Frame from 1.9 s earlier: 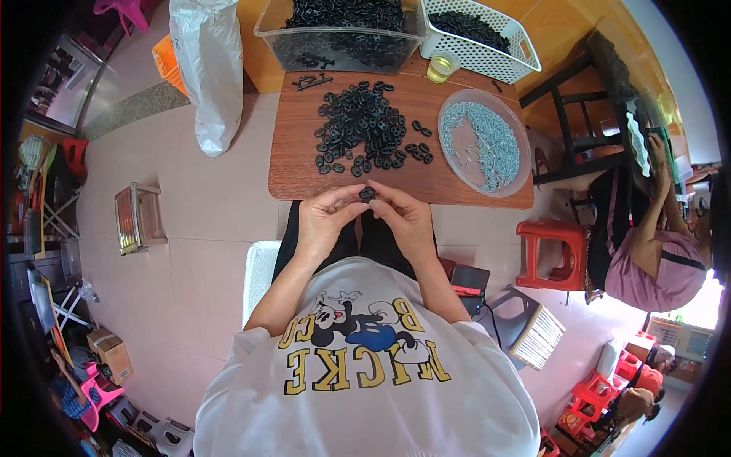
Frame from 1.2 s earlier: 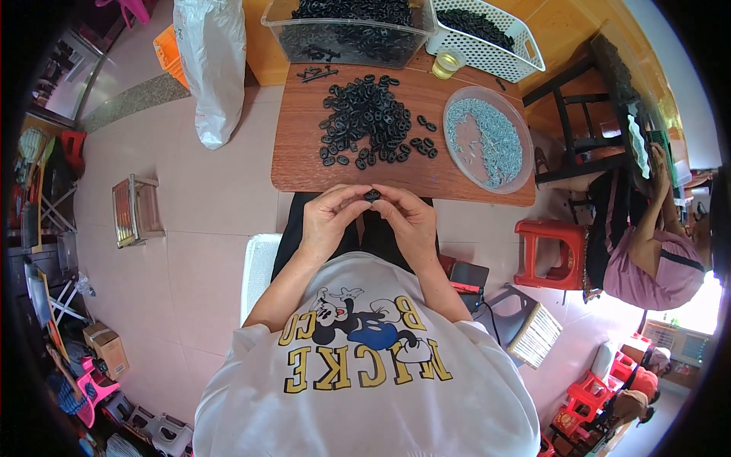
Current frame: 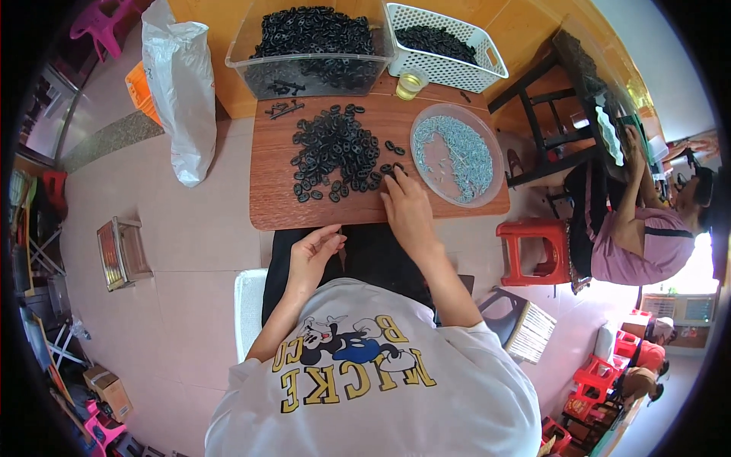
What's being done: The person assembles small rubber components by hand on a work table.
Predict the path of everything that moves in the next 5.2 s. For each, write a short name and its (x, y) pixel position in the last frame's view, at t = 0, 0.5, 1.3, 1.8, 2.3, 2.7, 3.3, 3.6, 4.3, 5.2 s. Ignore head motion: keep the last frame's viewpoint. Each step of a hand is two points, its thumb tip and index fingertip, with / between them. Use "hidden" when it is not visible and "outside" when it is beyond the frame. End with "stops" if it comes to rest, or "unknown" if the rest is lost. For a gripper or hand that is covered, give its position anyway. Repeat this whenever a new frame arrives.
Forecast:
black oval rubber piece: hidden hidden hidden hidden hidden (367, 197) (365, 242) (365, 244) hidden (371, 213)
left hand: (335, 237)/(338, 225) (339, 247)/(341, 235) (350, 216)/(353, 204) (347, 227)/(352, 219) unknown
right hand: (388, 192)/(391, 175) (389, 189)/(388, 174) (387, 185)/(389, 170) (386, 185)/(387, 171) (385, 181)/(386, 172) (377, 199)/(378, 193) (370, 241)/(368, 240) (371, 246)/(364, 241) (372, 240)/(367, 237) (376, 216)/(373, 210)

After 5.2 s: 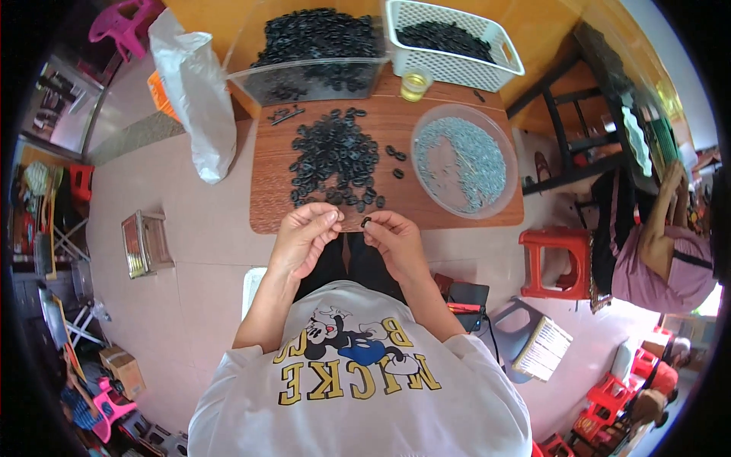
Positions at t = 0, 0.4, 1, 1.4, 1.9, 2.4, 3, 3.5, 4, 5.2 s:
black oval rubber piece: (365, 222) (320, 218) (323, 226) (323, 233) (322, 235) (337, 237) (392, 231) (392, 236) (409, 234) (337, 214)
small metal pin: (339, 211) (312, 216) (318, 224) hidden hidden hidden hidden hidden hidden hidden
black oval rubber piece: hidden hidden hidden hidden hidden hidden (382, 202) (382, 202) hidden (325, 200)
left hand: (331, 213)/(335, 208) (302, 217)/(303, 210) (307, 226)/(306, 215) (310, 233)/(308, 221) (312, 235)/(311, 220) (324, 237)/(325, 220) (387, 228)/(387, 229) (387, 233)/(387, 234) (379, 207)/(384, 193) (313, 207)/(319, 198)
right hand: (370, 226)/(368, 218) (324, 223)/(323, 215) (325, 230)/(324, 225) (326, 236)/(327, 231) (323, 240)/(324, 235) (343, 244)/(343, 239) (396, 233)/(395, 230) (394, 241)/(394, 236) (412, 239)/(413, 234) (345, 216)/(344, 209)

